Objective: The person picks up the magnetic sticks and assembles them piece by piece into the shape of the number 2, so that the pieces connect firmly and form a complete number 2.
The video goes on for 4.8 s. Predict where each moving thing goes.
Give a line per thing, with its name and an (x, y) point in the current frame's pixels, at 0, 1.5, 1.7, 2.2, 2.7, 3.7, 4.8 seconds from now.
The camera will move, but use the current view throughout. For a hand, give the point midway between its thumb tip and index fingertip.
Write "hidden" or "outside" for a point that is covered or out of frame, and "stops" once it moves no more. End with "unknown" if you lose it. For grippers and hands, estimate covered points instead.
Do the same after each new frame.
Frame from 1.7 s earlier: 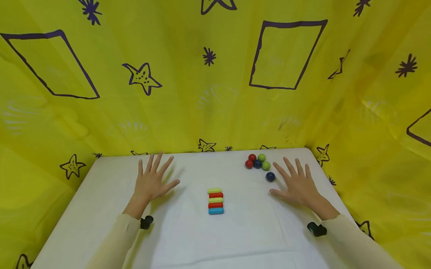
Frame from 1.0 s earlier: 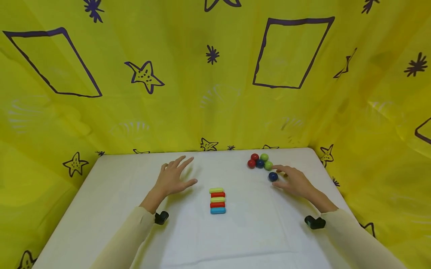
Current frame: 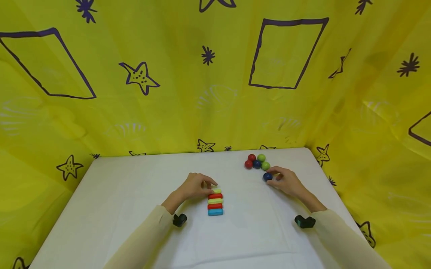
yellow magnetic stick: (215, 191) (232, 180) (239, 179) (248, 179) (252, 180) stops
left hand: (219, 189) (237, 181) (244, 181) (253, 180) (257, 180) (252, 168) (253, 166)

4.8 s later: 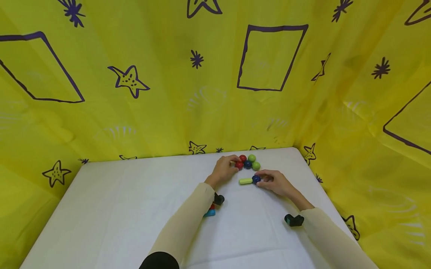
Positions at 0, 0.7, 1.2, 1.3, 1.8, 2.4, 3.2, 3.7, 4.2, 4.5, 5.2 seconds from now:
dark blue magnetic ball: (256, 180) (256, 179) (255, 178) (256, 179) (255, 179) (248, 179) (235, 171) (234, 168) stops
yellow magnetic stick: (245, 182) (245, 182) (245, 182) (245, 182) (245, 182) (237, 180) (225, 173) (224, 169) stops
red magnetic ball: (239, 165) (233, 172) (231, 179) (232, 180) (234, 181) (227, 180) (215, 174) (214, 170) stops
left hand: (244, 166) (238, 173) (236, 180) (237, 181) (239, 182) (231, 181) (219, 174) (218, 170) stops
right hand: (259, 180) (259, 180) (259, 179) (259, 179) (259, 179) (252, 179) (239, 171) (238, 167) (239, 166) (238, 167) (215, 190)

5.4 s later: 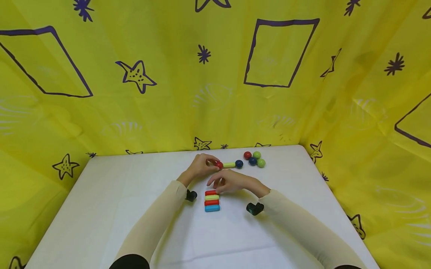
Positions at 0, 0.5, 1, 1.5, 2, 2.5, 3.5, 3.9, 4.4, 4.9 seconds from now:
red magnetic stick: (211, 193) (211, 193) (214, 192) (224, 187) (242, 176) (245, 174) (242, 172) stops
right hand: (215, 190) (212, 193) (215, 194) (225, 187) (244, 177) (247, 173) (245, 171) (245, 171) (245, 171) (254, 165)

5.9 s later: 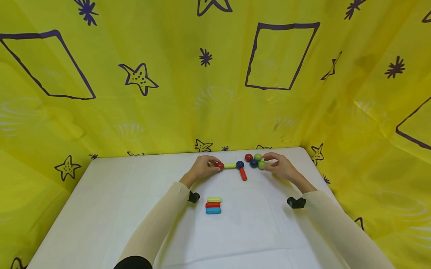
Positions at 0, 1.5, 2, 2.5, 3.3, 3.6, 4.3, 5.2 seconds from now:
light green magnetic ball: (262, 164) (263, 165) (263, 168) (256, 175) (248, 181) stops
left hand: (224, 167) (224, 167) (224, 166) (224, 166) (224, 165) (224, 165) (232, 160) (246, 172)
right hand: (266, 163) (266, 165) (266, 168) (259, 175) (252, 182) stops

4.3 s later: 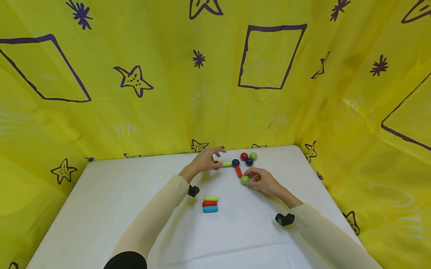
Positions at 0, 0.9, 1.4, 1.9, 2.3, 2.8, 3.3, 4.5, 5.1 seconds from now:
left hand: (227, 159) (242, 171) (244, 174) (245, 174) (245, 172) (244, 172) (244, 172) (225, 174) (216, 189)

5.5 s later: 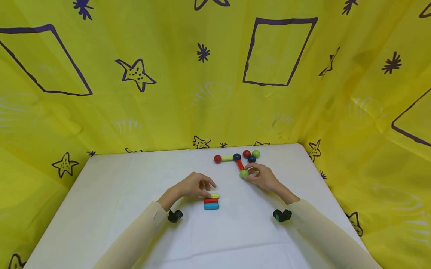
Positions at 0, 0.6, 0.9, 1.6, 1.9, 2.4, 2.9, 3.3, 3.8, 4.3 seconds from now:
yellow magnetic stick: (213, 196) (214, 191) (214, 190) (213, 188) (213, 184) (216, 178) (222, 177) (229, 175) (232, 174) (234, 174)
left hand: (216, 193) (218, 192) (218, 192) (216, 190) (218, 186) (220, 180) (226, 179) (234, 177) (237, 176) (239, 176)

